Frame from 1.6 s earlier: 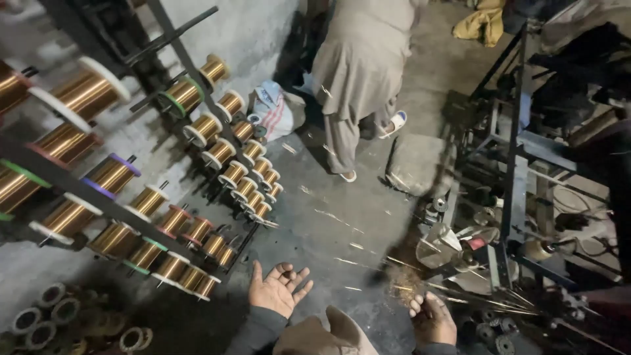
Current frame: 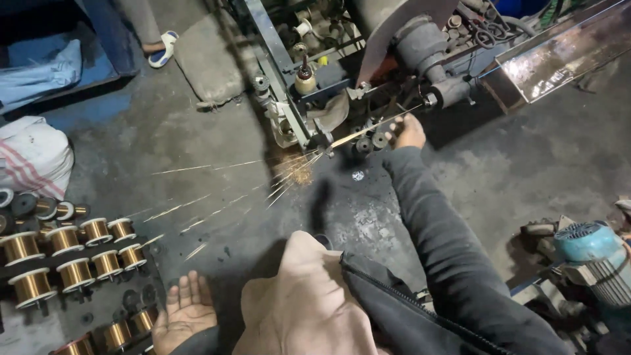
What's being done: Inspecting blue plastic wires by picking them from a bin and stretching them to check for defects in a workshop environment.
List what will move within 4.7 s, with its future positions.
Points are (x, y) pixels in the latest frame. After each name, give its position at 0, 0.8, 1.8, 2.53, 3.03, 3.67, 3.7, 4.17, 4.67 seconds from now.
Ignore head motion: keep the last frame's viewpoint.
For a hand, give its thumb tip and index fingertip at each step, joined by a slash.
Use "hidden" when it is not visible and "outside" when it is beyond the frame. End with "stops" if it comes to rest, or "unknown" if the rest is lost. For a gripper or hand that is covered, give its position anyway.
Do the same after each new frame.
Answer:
left hand: (163, 313)/(171, 290) (182, 282)/(195, 266) unknown
right hand: (407, 118)/(405, 114) (412, 103)/(412, 114) (400, 100)/(394, 104) (388, 113)/(387, 112) (381, 115)/(379, 116) (376, 140)/(370, 148) (375, 149)/(371, 157) (402, 249)/(402, 246) (522, 246)/(524, 238)

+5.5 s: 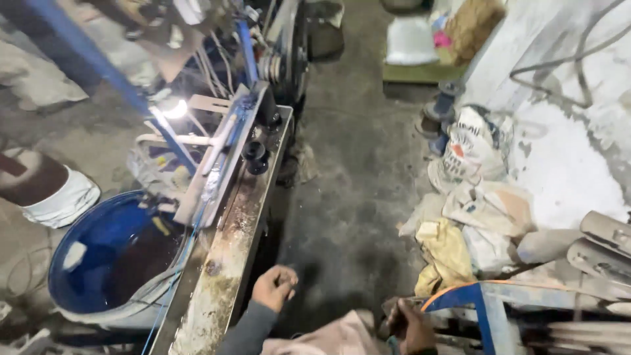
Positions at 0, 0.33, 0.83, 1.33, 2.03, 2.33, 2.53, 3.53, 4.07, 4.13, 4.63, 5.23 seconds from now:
tangled pile of blue plastic wire: hidden hidden (319, 24) (319, 24) (319, 24) (319, 24) (319, 24) (319, 24) (319, 22) (319, 28) (317, 50) (317, 41)
left hand: (291, 286)/(292, 287) (314, 195)/(316, 196) (335, 104)/(338, 109) (316, 23)/(312, 23) outside outside outside outside (319, 20)/(317, 25) (321, 25)/(318, 32) (325, 47)/(327, 54) (315, 37)/(317, 45)
right hand: (401, 305)/(398, 309) (413, 218)/(410, 220) (415, 102)/(413, 105) (409, 65)/(411, 66) outside outside outside outside outside outside outside (312, 8)/(306, 9)

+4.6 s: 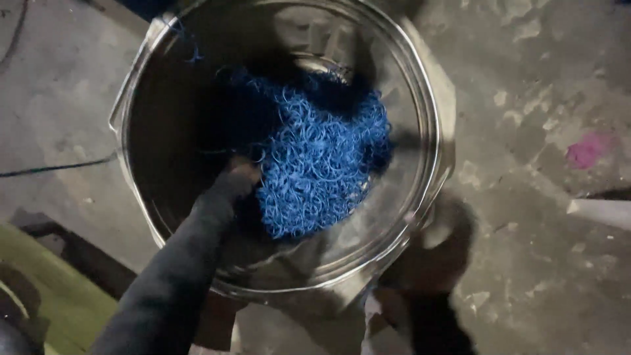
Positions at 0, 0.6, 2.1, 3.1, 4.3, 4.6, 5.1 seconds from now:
tangled pile of blue plastic wire: (308, 153) (310, 157) (280, 176) stops
left hand: (265, 171)/(248, 166) (287, 141)/(271, 139) unknown
right hand: (404, 215)/(446, 203) (406, 182)/(444, 159) outside unknown

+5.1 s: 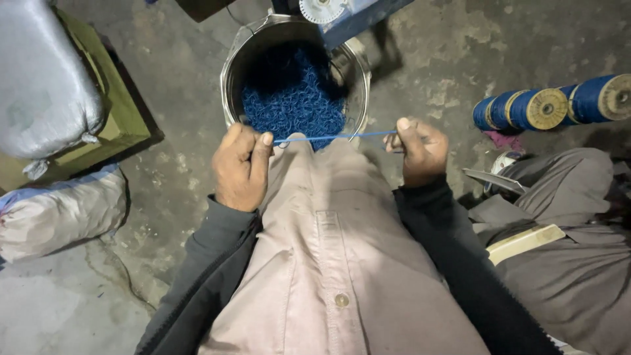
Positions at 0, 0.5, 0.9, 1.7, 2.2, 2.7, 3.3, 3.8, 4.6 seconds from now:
thin blue plastic wire piece: hidden hidden hidden hidden hidden (260, 148) (293, 160) (281, 136) (277, 137)
left hand: (266, 133)/(270, 153) (265, 134)/(266, 156) (269, 136)/(267, 137) (157, 123)/(169, 118) (176, 106)/(184, 81) (249, 148)/(254, 143) (227, 149)/(229, 152) (207, 114)/(209, 118) (201, 112)/(204, 115)
right hand: (400, 120)/(395, 146) (400, 119)/(390, 145) (392, 122)/(391, 122) (235, 39)/(254, 19) (215, 125)/(216, 126) (263, 152)/(267, 144) (357, 159)/(346, 178) (356, 149)/(343, 164) (349, 151)/(338, 164)

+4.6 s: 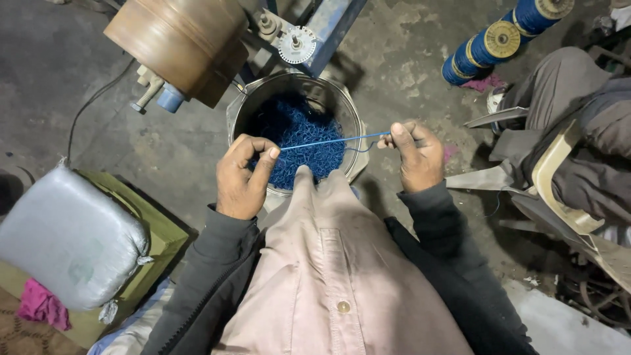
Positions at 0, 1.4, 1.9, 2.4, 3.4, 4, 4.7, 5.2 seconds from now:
thin blue plastic wire piece: (335, 141) (327, 161) (332, 149) (332, 150) (328, 168) (332, 160) hidden hidden
left hand: (275, 148)/(276, 151) (314, 164)/(315, 164) (302, 157)/(303, 159) (298, 161)/(303, 158) (320, 169)/(322, 173) (312, 166)/(314, 167) (295, 162)/(298, 144) (235, 189)/(244, 182)
right hand: (394, 123)/(388, 141) (339, 143)/(342, 163) (365, 129)/(360, 151) (367, 128)/(362, 149) (333, 161)/(339, 169) (351, 147)/(353, 161) (362, 125)/(365, 114) (241, 114)/(251, 96)

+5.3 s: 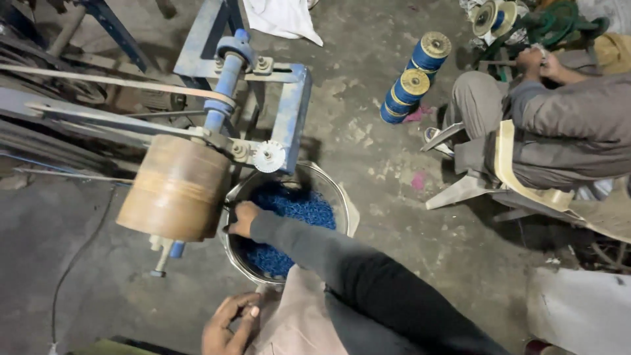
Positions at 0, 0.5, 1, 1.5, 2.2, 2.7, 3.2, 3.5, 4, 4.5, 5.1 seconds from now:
thin blue plastic wire piece: hidden hidden (283, 257) (301, 236) (319, 232) (316, 221) hidden hidden hidden hidden hidden
thin blue plastic wire piece: hidden hidden hidden hidden hidden hidden hidden hidden (254, 261) (301, 270) (315, 235)
left hand: (255, 308)/(260, 299) (257, 280)/(260, 264) (283, 259)/(283, 245) (290, 246)/(291, 246) (308, 243)/(307, 242) (282, 257)/(283, 254) (265, 270)/(264, 263) (246, 304)/(250, 298) (240, 320)/(242, 313) (293, 280)/(289, 265) (261, 274)/(261, 274)
right hand: (222, 231)/(236, 215) (243, 273)/(244, 270) (281, 257)/(284, 258) (310, 231)/(309, 230) (328, 225)/(329, 222) (350, 190)/(350, 189) (327, 205)/(327, 199) (267, 220)/(266, 210) (255, 272)/(251, 268) (307, 272)/(300, 267) (363, 203)/(365, 200)

